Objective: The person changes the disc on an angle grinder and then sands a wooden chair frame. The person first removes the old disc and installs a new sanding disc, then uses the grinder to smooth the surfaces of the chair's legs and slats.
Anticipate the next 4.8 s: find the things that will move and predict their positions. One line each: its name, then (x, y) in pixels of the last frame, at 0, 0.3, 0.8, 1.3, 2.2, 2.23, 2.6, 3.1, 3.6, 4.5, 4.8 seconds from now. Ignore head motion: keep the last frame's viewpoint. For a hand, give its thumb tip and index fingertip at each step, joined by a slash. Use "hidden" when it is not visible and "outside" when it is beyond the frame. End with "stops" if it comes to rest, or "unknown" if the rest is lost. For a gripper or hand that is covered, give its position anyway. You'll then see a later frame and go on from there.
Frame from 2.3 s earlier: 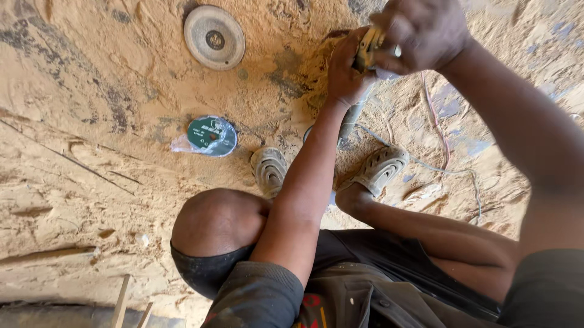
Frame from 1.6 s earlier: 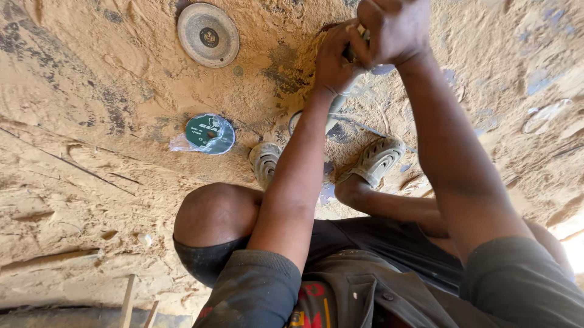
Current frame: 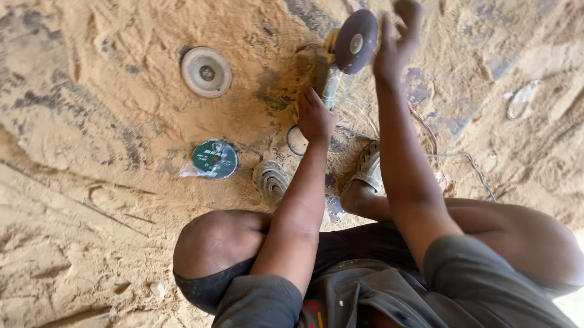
angle grinder: (328, 75) (332, 73) (342, 60) (351, 62) (341, 51) (340, 51) (337, 49) (314, 59) (283, 72) (284, 75) (289, 68)
worn grey grinding disc: (206, 72) (206, 72) (206, 72) (206, 72) (206, 72) (206, 72) (215, 72) (227, 72) (240, 73) (241, 74) (244, 71)
brown sanding disc with blue backing: (356, 42) (330, 21) (326, 14) (349, 14) (308, 11) (305, 11) outside (287, 17) (250, 40) (253, 47) (267, 36)
left hand: (338, 102)/(306, 79) (345, 103)/(331, 87) (346, 114)/(324, 86) (348, 115)/(327, 89) (249, 91)/(239, 69) (234, 87)/(224, 67) (223, 79)/(182, 68) (236, 67)/(236, 85) (233, 68)/(232, 73) (235, 71)/(237, 78) (234, 70)/(232, 75)
right hand: outside (370, 45)/(340, 51) (370, 31)/(336, 28) (391, 35)/(348, 32) (330, 69)/(332, 26) (331, 71)/(331, 30) (334, 85)/(349, 51) (327, 80)/(323, 44) (300, 85)/(290, 59) (305, 86)/(295, 59) (306, 82)/(296, 53)

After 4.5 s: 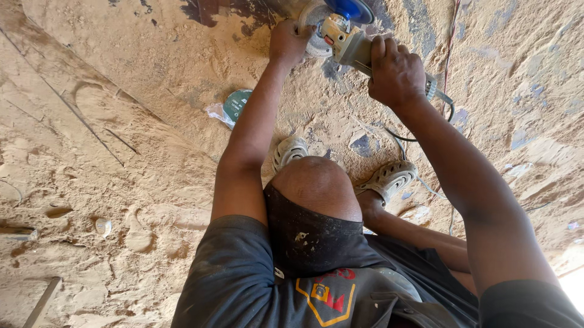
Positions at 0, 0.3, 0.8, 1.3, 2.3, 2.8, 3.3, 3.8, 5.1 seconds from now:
angle grinder: (363, 53) (373, 48) (358, 42) (361, 43) (359, 40) (356, 40) (361, 46) (358, 48) (359, 34)
worn grey grinding disc: (317, 29) (319, 30) (312, 28) (312, 28) (305, 21) (306, 25) (305, 16) (306, 21) (305, 22)
brown sanding disc with blue backing: (349, 7) (372, 5) (350, 4) (358, 7) (358, 6) (354, 5) (349, 4) (350, 8) hidden
left hand: (315, 22)/(310, 31) (315, 21)/(307, 25) (313, 22)/(310, 27) (310, 15)/(310, 21) (293, 5)/(296, 28) (294, 9)/(302, 31) (294, 5)/(300, 23) (296, 3)/(302, 19) (298, 4)/(304, 24)
right hand: (378, 73)/(384, 42) (381, 70)/(391, 37) (373, 65)/(380, 35) (379, 66)/(384, 37) (375, 64)/(382, 34) (376, 63)/(381, 30) (377, 71)/(382, 40) (377, 66)/(382, 36) (375, 64)/(384, 31)

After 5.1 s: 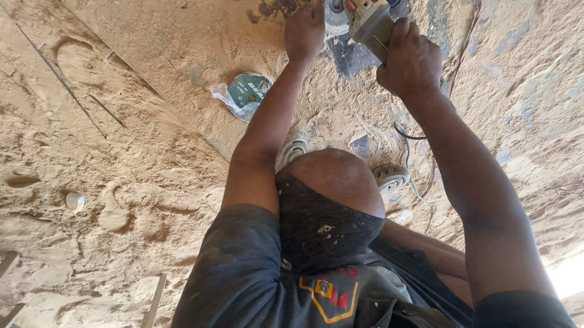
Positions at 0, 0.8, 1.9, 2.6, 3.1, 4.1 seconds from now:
angle grinder: (381, 33) (387, 25) (380, 19) (375, 16) (374, 15) (370, 16)
right hand: (391, 66)/(406, 34) (392, 55)/(412, 14) (386, 52)/(405, 5) (385, 50)/(402, 5) (385, 48)/(401, 5) (385, 49)/(398, 9)

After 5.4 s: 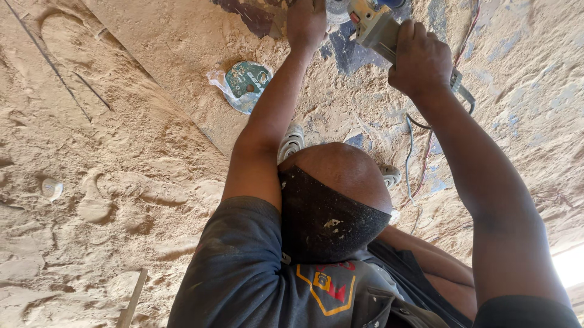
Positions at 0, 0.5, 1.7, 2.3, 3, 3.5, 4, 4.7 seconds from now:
angle grinder: (385, 36) (386, 42) (398, 48) (413, 93) (407, 94) (420, 105) (321, 29) (315, 43)
worn grey grinding disc: (337, 8) (335, 6) (340, 9) (322, 11) (322, 11) (322, 11) (322, 11) (417, 1)
brown sanding disc with blue backing: (392, 3) (390, 4) (412, 9) (429, 29) (442, 29) (462, 48) outside outside
left hand: outside outside outside (385, 136)/(382, 129) (369, 129)/(356, 115) (359, 89)/(350, 100) (337, 74)/(326, 58) (324, 85)/(310, 74)
right hand: (401, 67)/(412, 36) (400, 69)/(412, 39) (398, 83)/(416, 54) (416, 109)/(406, 73) (420, 95)/(405, 71) (431, 110)/(414, 87) (376, 27)/(365, 22) (393, 28)/(391, 36)

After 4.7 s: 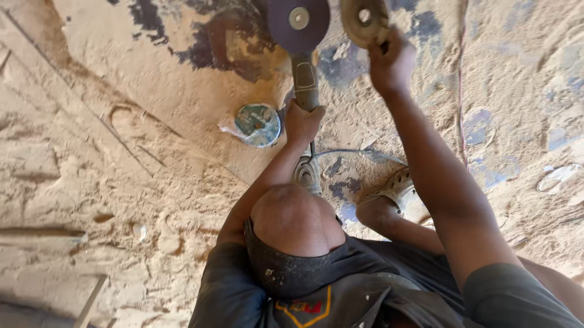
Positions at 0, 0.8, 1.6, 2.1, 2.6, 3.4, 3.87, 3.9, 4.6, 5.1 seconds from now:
angle grinder: (304, 73) (304, 75) (303, 73) (300, 92) (319, 113) (369, 135) (370, 162) (369, 163) (368, 163) (424, 98)
worn grey grinding disc: (365, 17) (345, 33) (356, 51) (407, 155) hidden hidden hidden hidden hidden hidden
brown sanding disc with blue backing: (298, 18) (298, 20) (299, 18) (280, 34) (307, 57) (403, 75) (454, 134) (456, 137) (446, 133) (447, 19)
left hand: (322, 107)/(307, 100) (320, 109)/(307, 102) (321, 107)/(306, 99) (304, 131)/(308, 119) (307, 167)/(320, 153) (335, 181)/(351, 161) (329, 195)/(348, 180) (329, 195)/(348, 181) (334, 198)/(354, 186) (351, 157)/(353, 140)
right hand: (375, 36)/(376, 44) (359, 46)/(362, 48) (371, 67)/(371, 62) (409, 133)/(393, 129) (489, 27)/(473, 38) (458, 137)/(483, 79) (459, 163)/(502, 115) (459, 168)/(503, 119) (476, 177)/(520, 106) (407, 125)/(407, 93)

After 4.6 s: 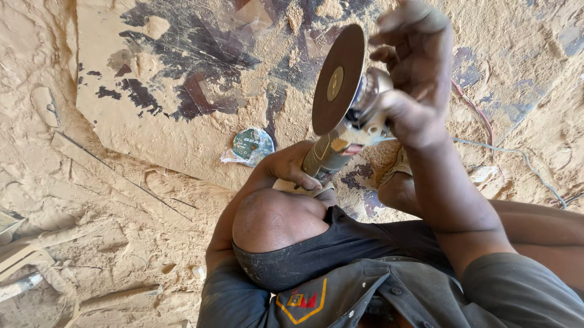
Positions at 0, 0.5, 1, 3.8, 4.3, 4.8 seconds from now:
angle grinder: (339, 141) (360, 62) hidden hidden hidden hidden
brown sanding disc with blue backing: (338, 81) outside hidden hidden hidden hidden
left hand: (318, 183)/(338, 167) (324, 142)/(326, 127) (266, 223)/(248, 201) unknown
right hand: (379, 108)/(391, 29) (356, 92)/(346, 65) unknown

